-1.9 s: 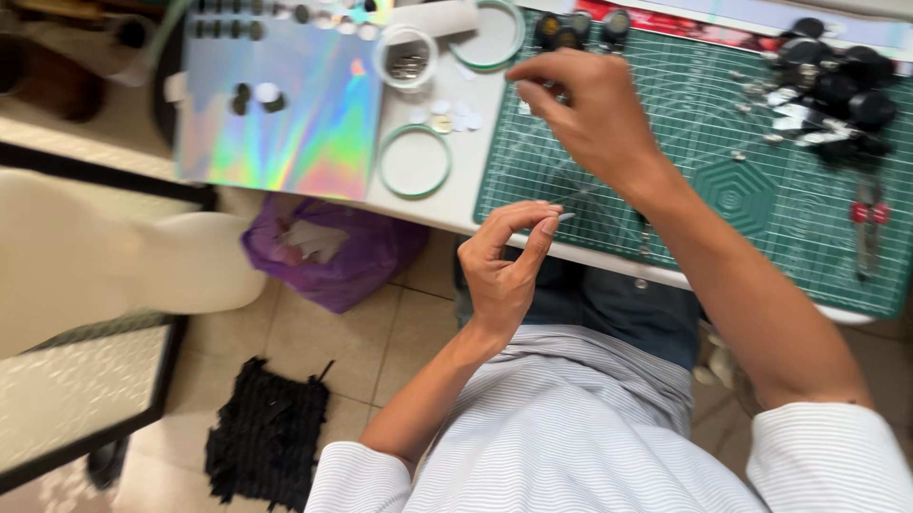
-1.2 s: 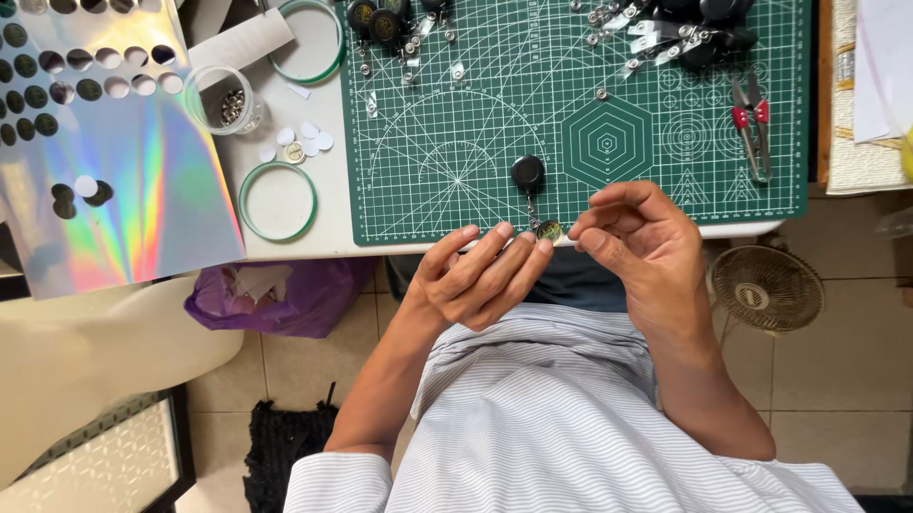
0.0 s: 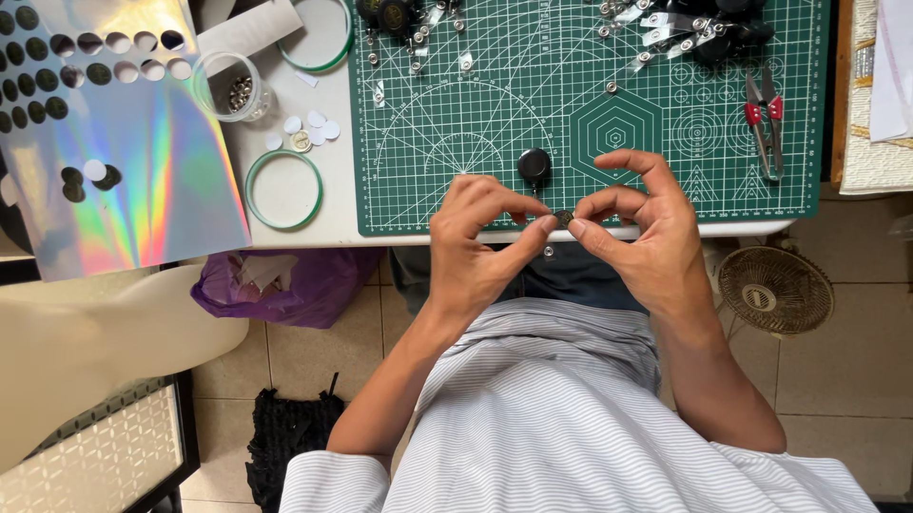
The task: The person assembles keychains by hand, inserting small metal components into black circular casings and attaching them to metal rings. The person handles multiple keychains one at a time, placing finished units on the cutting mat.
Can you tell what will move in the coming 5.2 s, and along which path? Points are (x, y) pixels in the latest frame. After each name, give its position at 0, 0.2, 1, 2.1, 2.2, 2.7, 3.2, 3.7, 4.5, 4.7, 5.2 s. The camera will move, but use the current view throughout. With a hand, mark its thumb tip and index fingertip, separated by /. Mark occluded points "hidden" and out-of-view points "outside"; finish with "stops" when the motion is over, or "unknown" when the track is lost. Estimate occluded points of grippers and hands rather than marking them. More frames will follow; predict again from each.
black round badge reel with strap: (534, 165) (534, 165) (534, 165) (534, 165) (537, 165) (547, 127) (550, 134) stops
round black and gold sticker: (562, 219) (560, 221) (555, 209) (576, 166) (574, 163) (582, 119) (568, 134) (555, 142) (551, 145) stops
left hand: (546, 221)/(540, 210) (551, 223)/(544, 216) (541, 210)/(539, 212) (538, 184)/(522, 138) (544, 185)/(529, 140) (539, 135)/(545, 101) (538, 133)/(550, 109) (535, 138)/(545, 115) (536, 144)/(547, 118) stops
right hand: (572, 226)/(599, 162) (572, 229)/(598, 162) (580, 210)/(607, 147) (598, 164)/(625, 108) (599, 159)/(625, 104) (609, 111)/(629, 62) (593, 127)/(614, 77) (573, 138)/(596, 85) (566, 142)/(594, 86) stops

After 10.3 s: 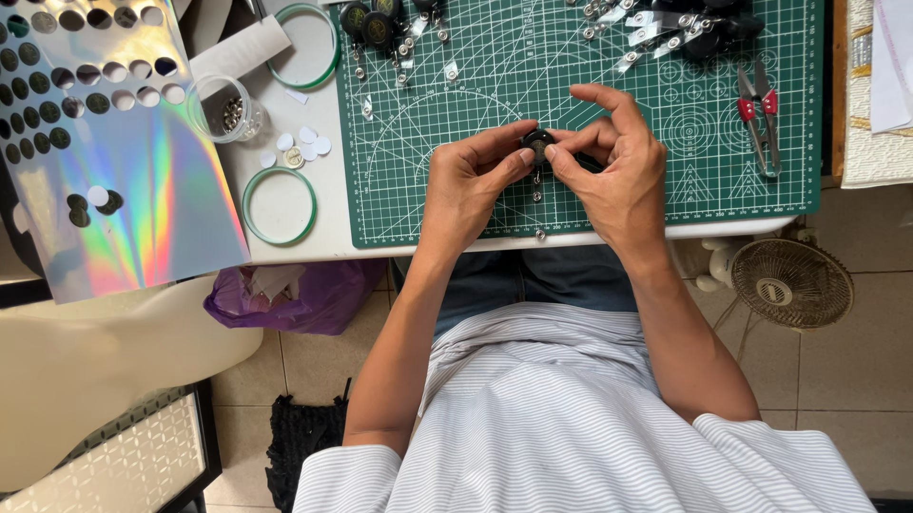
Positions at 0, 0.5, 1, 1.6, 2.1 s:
right hand: (550, 146)/(576, 88) (549, 148)/(573, 89) (550, 146)/(573, 91) (562, 137)/(581, 91) (559, 135)/(557, 117)

